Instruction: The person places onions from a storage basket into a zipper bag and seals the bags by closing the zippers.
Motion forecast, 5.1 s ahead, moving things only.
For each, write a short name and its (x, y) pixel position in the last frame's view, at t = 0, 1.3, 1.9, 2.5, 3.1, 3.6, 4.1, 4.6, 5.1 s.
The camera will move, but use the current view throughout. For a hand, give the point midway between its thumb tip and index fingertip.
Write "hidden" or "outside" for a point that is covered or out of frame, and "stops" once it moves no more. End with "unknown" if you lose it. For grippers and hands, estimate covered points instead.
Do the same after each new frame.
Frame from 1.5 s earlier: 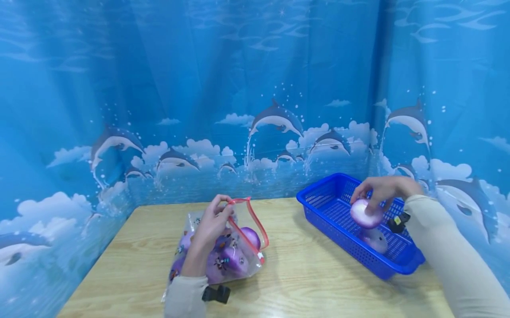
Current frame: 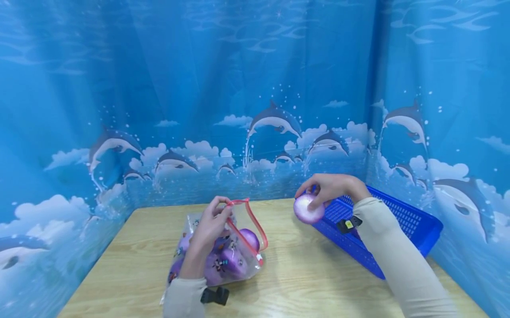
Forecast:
purple onion: (308, 208) (266, 216) (254, 218) (249, 219) (245, 218) (242, 218) (239, 218) (234, 222) hidden
right hand: (301, 205) (260, 212) (249, 213) (247, 213) (246, 215) (243, 216) (243, 223) (241, 222) (240, 229)

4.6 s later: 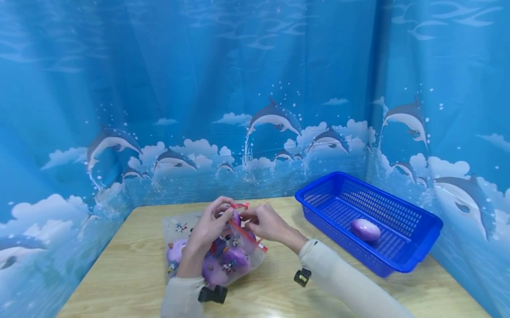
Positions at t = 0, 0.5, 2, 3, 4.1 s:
right hand: (241, 221) (240, 228) (289, 209) (338, 207) (355, 224)

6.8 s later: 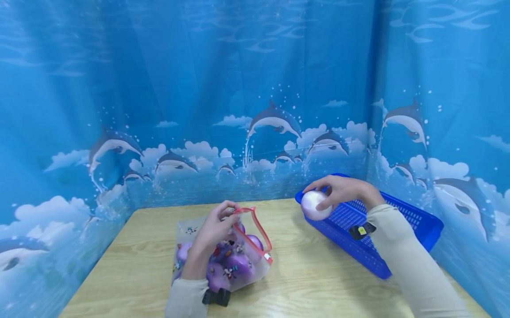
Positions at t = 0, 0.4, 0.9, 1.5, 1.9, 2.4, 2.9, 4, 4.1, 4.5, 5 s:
purple onion: (316, 205) (305, 209) (291, 214) (267, 223) (258, 230) (251, 232) (245, 231) (238, 228) (239, 227) (242, 227) (246, 222)
clear zipper bag with red seal: (222, 253) (222, 253) (222, 253) (222, 253) (222, 253) (216, 251) (211, 248) (213, 247) (214, 246) (226, 247) (240, 238)
left hand: (240, 213) (240, 213) (240, 213) (241, 213) (242, 213) (239, 212) (239, 213) (236, 212) (236, 212) (237, 207) (234, 188)
right hand: (309, 202) (300, 205) (283, 210) (261, 219) (253, 225) (250, 227) (245, 229) (257, 220) (259, 217) (255, 220) (264, 200)

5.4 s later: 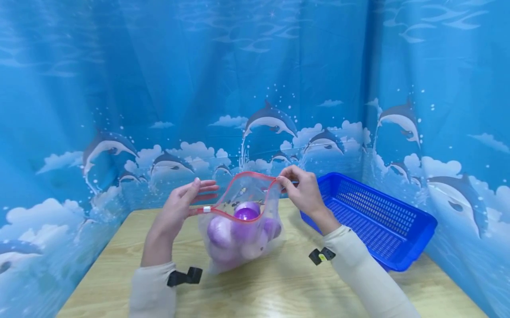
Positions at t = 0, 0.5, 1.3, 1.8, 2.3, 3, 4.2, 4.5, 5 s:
clear zipper bag with red seal: (242, 226) (248, 222) (249, 221) stops
left hand: (211, 183) (209, 193) (206, 190) (210, 188) stops
right hand: (277, 178) (286, 176) (294, 177) (280, 172) (230, 181) (220, 190) (234, 189) stops

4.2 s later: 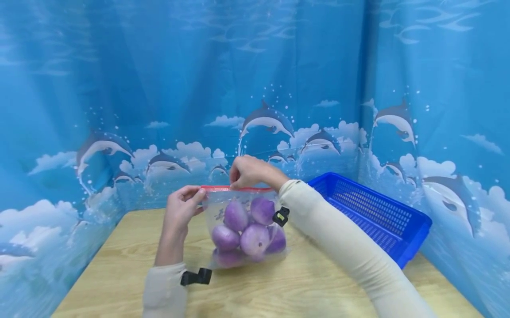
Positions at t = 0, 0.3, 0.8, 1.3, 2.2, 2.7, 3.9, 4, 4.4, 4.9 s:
clear zipper bag with red seal: (247, 225) (248, 225) (248, 225) (247, 226) (243, 225) (235, 224) (237, 222) (236, 222) (239, 224) (243, 236)
left hand: (204, 189) (206, 187) (207, 188) (206, 188) (196, 188) (185, 188) (213, 215) stops
right hand: (231, 190) (228, 191) (228, 192) (233, 191) (262, 188) (275, 186) (260, 195) (257, 200) (253, 201) (255, 210)

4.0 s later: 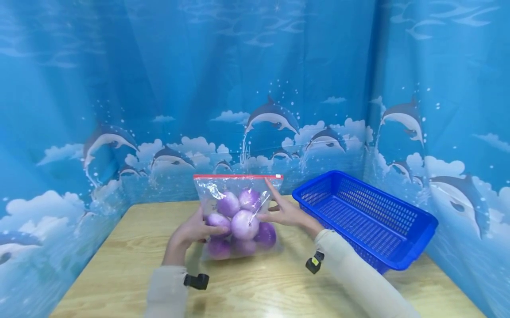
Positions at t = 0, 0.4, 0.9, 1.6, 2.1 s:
clear zipper bag with red seal: (240, 218) (242, 220) (246, 232) stops
right hand: (261, 196) (257, 197) (259, 206) stops

